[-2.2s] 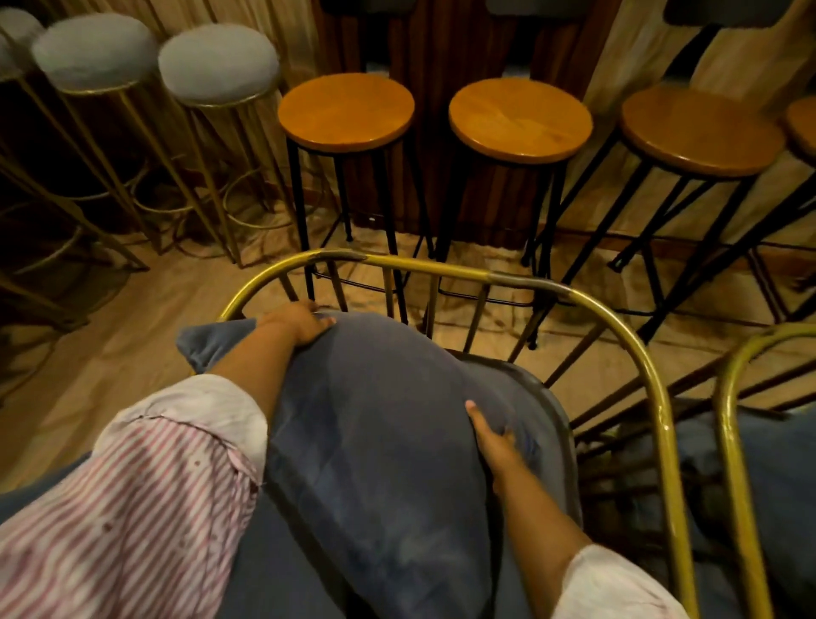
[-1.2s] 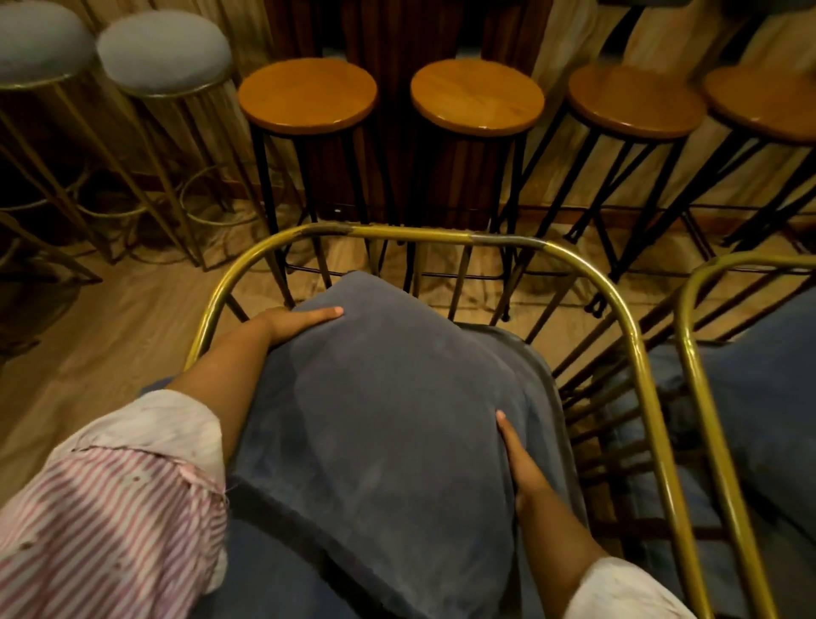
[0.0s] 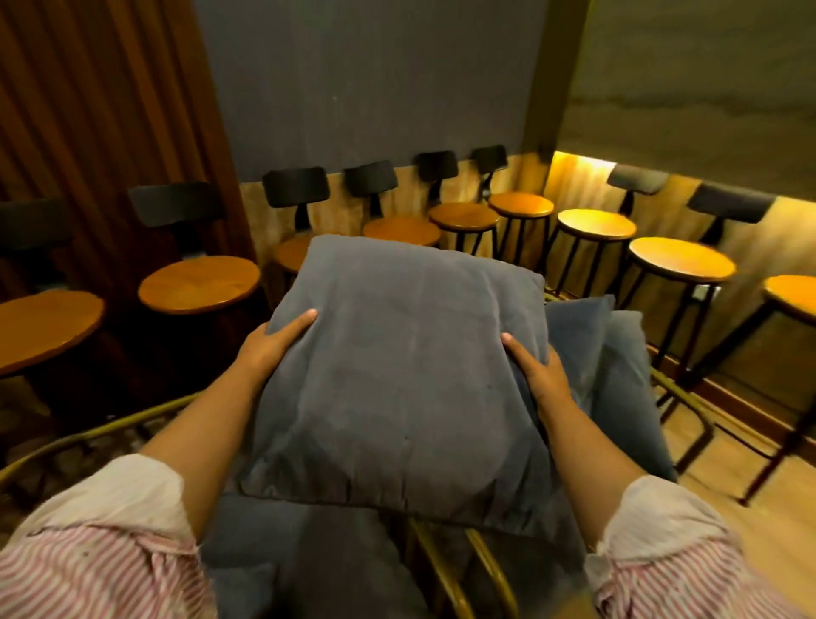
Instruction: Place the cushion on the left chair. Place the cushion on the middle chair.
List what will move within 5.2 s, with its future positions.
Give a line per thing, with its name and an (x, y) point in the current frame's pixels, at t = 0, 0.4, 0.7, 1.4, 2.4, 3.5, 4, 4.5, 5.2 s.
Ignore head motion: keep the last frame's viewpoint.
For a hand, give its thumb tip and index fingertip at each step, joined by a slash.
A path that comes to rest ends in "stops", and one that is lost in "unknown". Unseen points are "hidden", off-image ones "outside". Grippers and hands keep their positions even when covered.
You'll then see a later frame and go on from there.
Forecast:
grey-blue velvet cushion: (408, 383) (514, 352) (500, 371) (484, 384) (531, 346) stops
grey-blue velvet cushion: (293, 562) (293, 562) (293, 562) (293, 562) (293, 562) outside outside outside outside
left hand: (318, 306)/(297, 313) (462, 276)/(440, 284) (461, 304)/(438, 316) (453, 357)/(431, 348) (359, 405)/(339, 394) outside outside outside outside
right hand: (503, 332)/(526, 328) (616, 276)/(640, 274) (589, 280)/(615, 270) (537, 307)/(579, 282) (418, 385)/(426, 359) outside (246, 588)/(301, 562) (281, 592)/(322, 553) (317, 609)/outside

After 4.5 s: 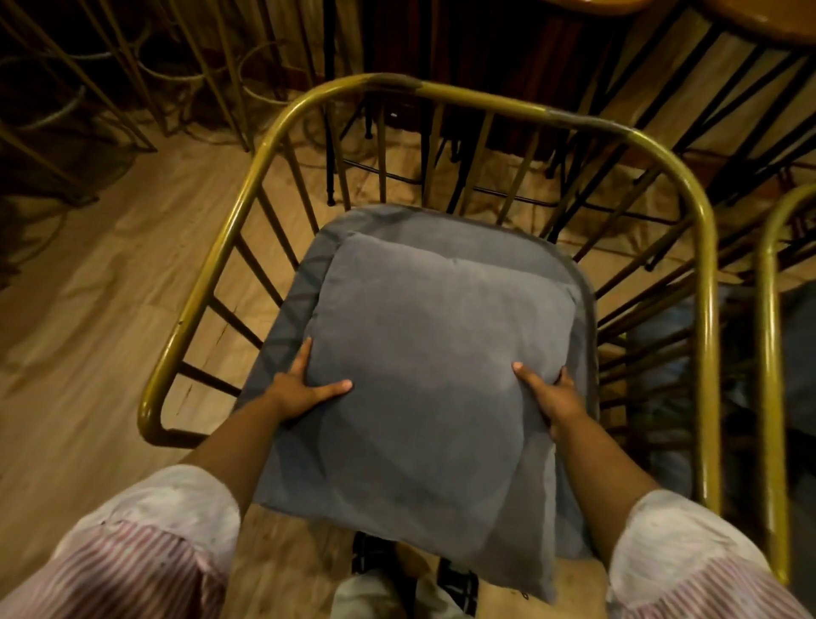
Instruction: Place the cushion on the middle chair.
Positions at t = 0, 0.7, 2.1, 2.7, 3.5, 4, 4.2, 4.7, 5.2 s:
grey-blue velvet cushion: outside outside outside outside (726, 179) (545, 108) (541, 80) (514, 135) (487, 181)
grey-blue velvet cushion: (427, 402) (423, 370) stops
left hand: (357, 382)/(307, 337) (442, 384)/(423, 351) outside outside outside outside outside (439, 40)/(382, 20) (420, 86)/(380, 82)
right hand: (511, 359)/(550, 357) (568, 413)/(568, 437) outside outside unknown

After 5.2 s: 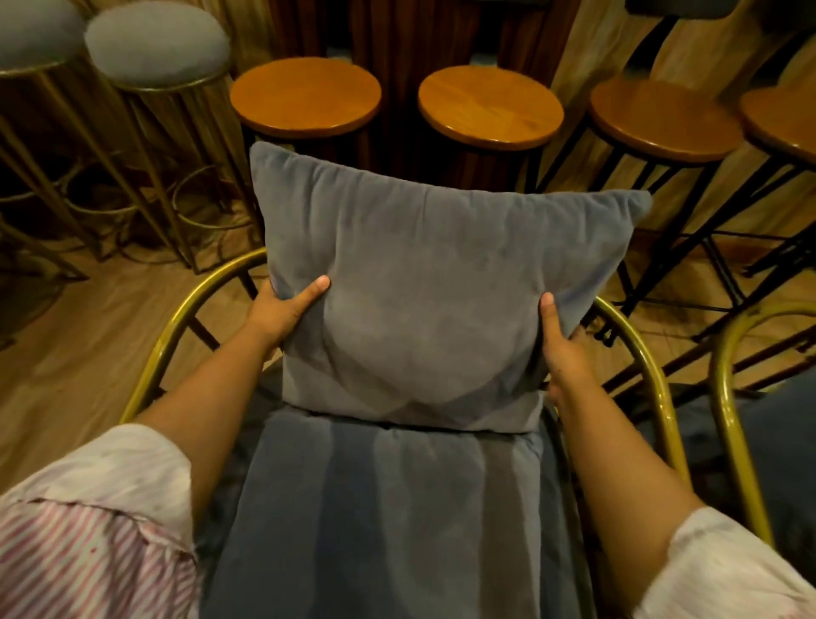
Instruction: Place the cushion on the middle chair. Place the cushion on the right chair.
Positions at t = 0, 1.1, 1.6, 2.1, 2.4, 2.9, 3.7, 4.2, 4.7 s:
grey-blue velvet cushion: (431, 300) (409, 291) stops
grey-blue velvet cushion: (784, 459) (784, 459) (784, 459) (784, 459) (784, 459) outside outside outside outside
left hand: (327, 277)/(287, 265) outside unknown
right hand: (548, 293)/(564, 313) outside unknown

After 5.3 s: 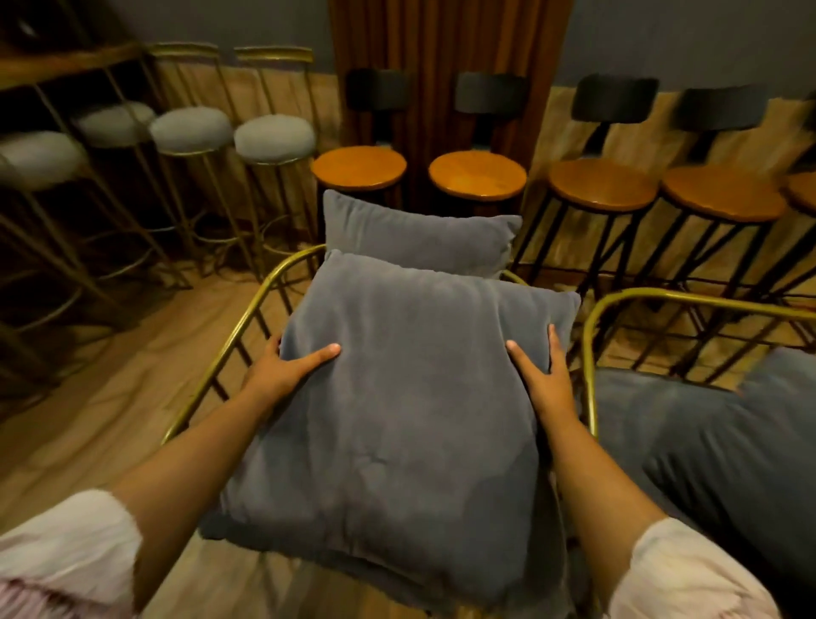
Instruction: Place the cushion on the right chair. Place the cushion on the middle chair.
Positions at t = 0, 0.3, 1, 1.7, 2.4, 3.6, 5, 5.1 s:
grey-blue velvet cushion: (402, 428) (372, 439) (389, 408) stops
grey-blue velvet cushion: (752, 466) (752, 466) (752, 466) (752, 466) outside (719, 549) (712, 492) (712, 492)
left hand: (340, 343)/(290, 331) (311, 393)/(273, 357) (363, 404)/(336, 366) outside outside/(771, 416) (679, 480)/(623, 475) (778, 562)/(702, 515) (762, 566)/(681, 517)
right hand: (508, 342)/(551, 323) (418, 374)/(465, 354) (448, 432)/(455, 424) outside outside outside outside (814, 550)/(803, 530)

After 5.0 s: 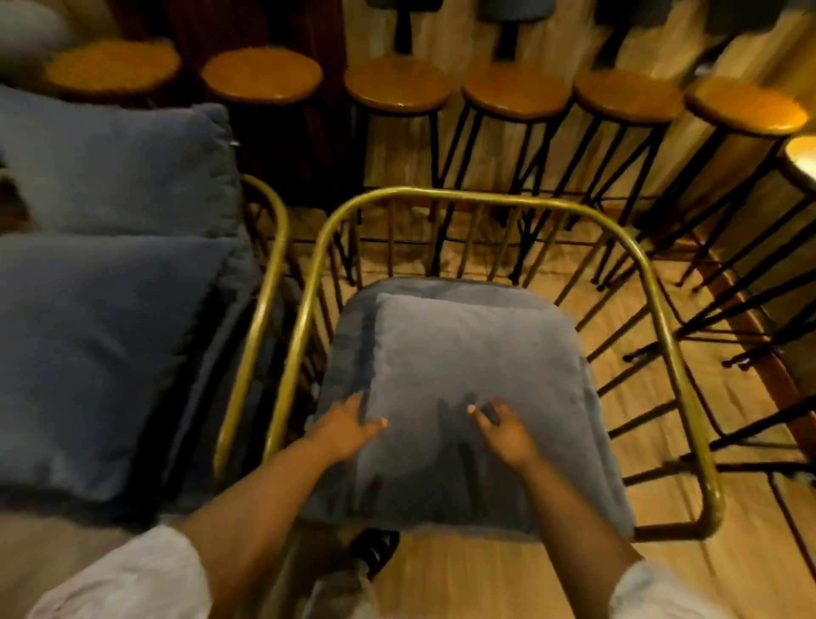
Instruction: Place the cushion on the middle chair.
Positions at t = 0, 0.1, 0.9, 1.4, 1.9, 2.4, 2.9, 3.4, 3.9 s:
grey-blue velvet cushion: (89, 351) (89, 351) (89, 351) (101, 382) (77, 347) (320, 340) (469, 268) (499, 171) (484, 230)
left hand: (394, 416)/(367, 389) (349, 421)/(322, 393) outside outside outside (74, 223)/(105, 262) (374, 181)/(343, 210) (428, 154)/(398, 158) (424, 230)/(391, 233)
right hand: (469, 414)/(485, 406) (429, 400)/(447, 387) (29, 278)/(149, 282) (93, 300)/(182, 317) (95, 250)/(174, 265) (413, 253)/(447, 261) (599, 189)/(609, 202) (586, 151)/(595, 164) (554, 234)/(569, 249)

